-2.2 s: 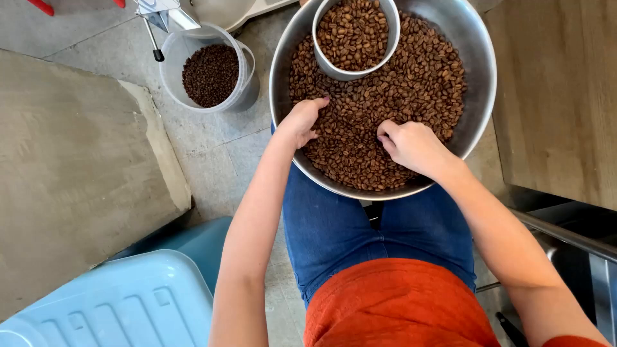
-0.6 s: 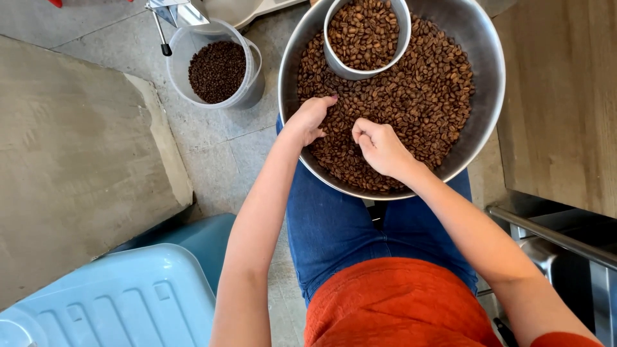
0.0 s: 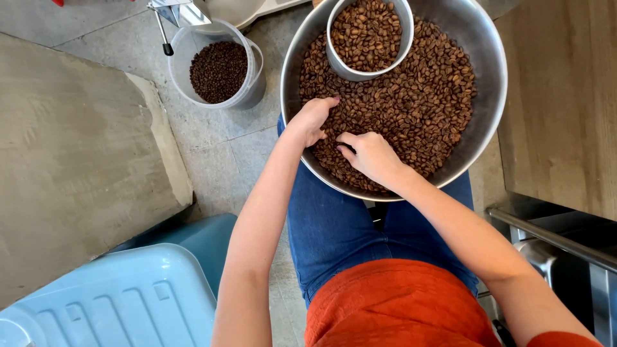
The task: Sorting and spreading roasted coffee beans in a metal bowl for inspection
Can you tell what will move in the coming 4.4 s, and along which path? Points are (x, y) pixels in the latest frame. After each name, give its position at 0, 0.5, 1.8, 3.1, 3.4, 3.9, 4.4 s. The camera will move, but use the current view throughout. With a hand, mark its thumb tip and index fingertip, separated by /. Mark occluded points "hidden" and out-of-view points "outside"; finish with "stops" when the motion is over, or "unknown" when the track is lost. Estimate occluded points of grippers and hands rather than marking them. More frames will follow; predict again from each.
left hand: (343, 96)/(327, 101) (345, 95)/(326, 101) (364, 96)/(352, 100) (359, 93)/(348, 98) (360, 96)/(352, 101) (340, 99)/(352, 108) (357, 97)/(355, 101)
right hand: (342, 146)/(339, 141) (344, 143)/(343, 143) (461, 133)/(450, 114) (378, 149)/(383, 121) (370, 142)/(362, 116) (426, 97)/(414, 83) (390, 128)/(384, 118)

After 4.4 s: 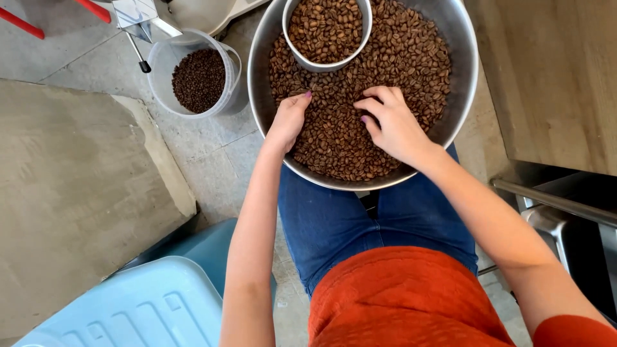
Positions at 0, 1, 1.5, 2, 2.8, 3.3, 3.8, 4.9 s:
right hand: (365, 116)/(357, 106) (356, 127)/(355, 125) (369, 119)/(355, 122) (337, 126)/(329, 122) (353, 134)/(342, 135) (341, 140)/(333, 134) (362, 135)/(355, 130) (379, 63)/(371, 57)

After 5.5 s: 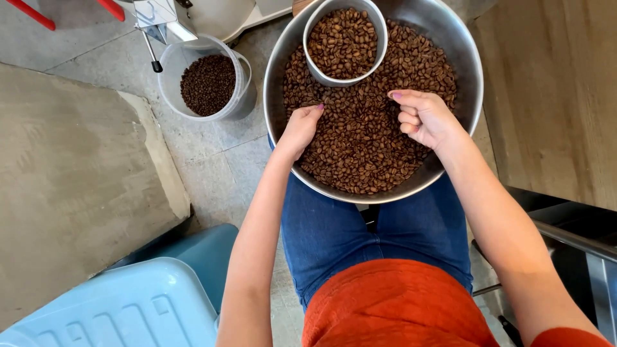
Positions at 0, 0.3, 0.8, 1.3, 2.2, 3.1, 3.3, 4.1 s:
left hand: (332, 107)/(335, 109) (332, 105)/(335, 109) (330, 106)/(334, 109) (328, 106)/(333, 108) (336, 118)/(339, 109) (329, 146)/(334, 142) (326, 124)/(331, 121) (327, 101)/(329, 107)
right hand: (394, 98)/(388, 95) (410, 85)/(403, 81) (383, 112)/(379, 105) (390, 106)/(384, 110) (389, 94)/(377, 99) (454, 108)/(450, 101) (455, 88)/(450, 82) (460, 67)/(453, 59)

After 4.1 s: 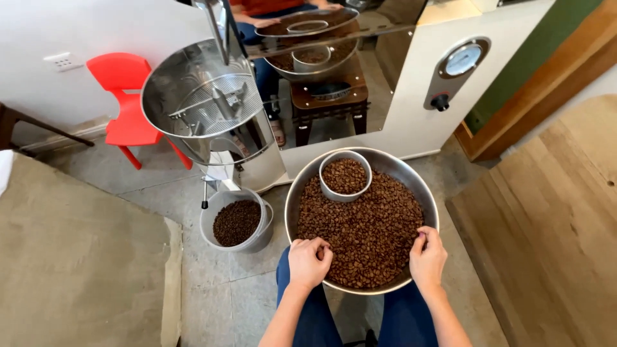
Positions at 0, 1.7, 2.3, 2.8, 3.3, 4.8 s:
left hand: (326, 249)/(327, 253) (357, 188)/(361, 178) (389, 139)/(388, 123) (336, 158)/(343, 146) (335, 160)/(343, 149) unknown
right hand: (423, 237)/(418, 231) outside (448, 145)/(435, 136) (462, 88)/(454, 80) outside unknown

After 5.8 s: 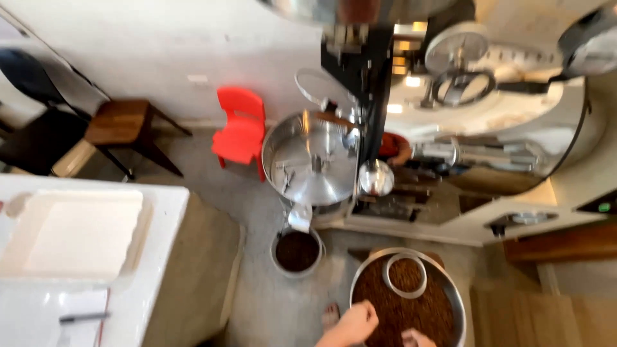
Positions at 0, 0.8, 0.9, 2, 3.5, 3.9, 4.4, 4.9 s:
large steel bowl of coffee beans: (408, 307) (406, 310) (405, 313) outside outside stops
left hand: (375, 312)/(370, 319) (353, 315)/(349, 302) (352, 319)/(349, 305) outside outside/(371, 339) stops
right hand: (406, 346)/(402, 341) (452, 339)/(453, 332) (451, 342)/(451, 335) outside outside outside/(408, 343) outside outside

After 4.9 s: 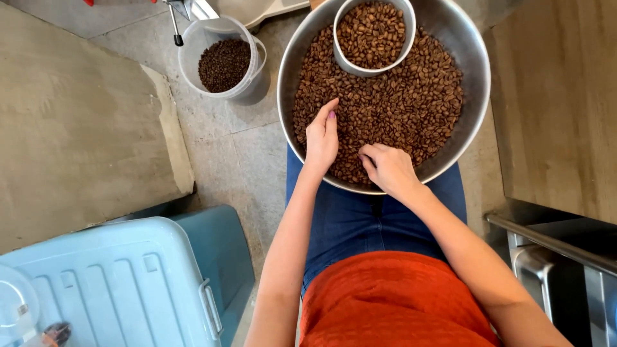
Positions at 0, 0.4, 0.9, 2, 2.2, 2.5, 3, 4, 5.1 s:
right hand: (365, 156)/(361, 155) (364, 157)/(361, 153) (368, 144)/(366, 143) (370, 120)/(366, 118) (374, 109)/(369, 111) (380, 54)/(385, 19) (359, 91)/(353, 85) (378, 49)/(373, 40) (369, 97)/(359, 97)

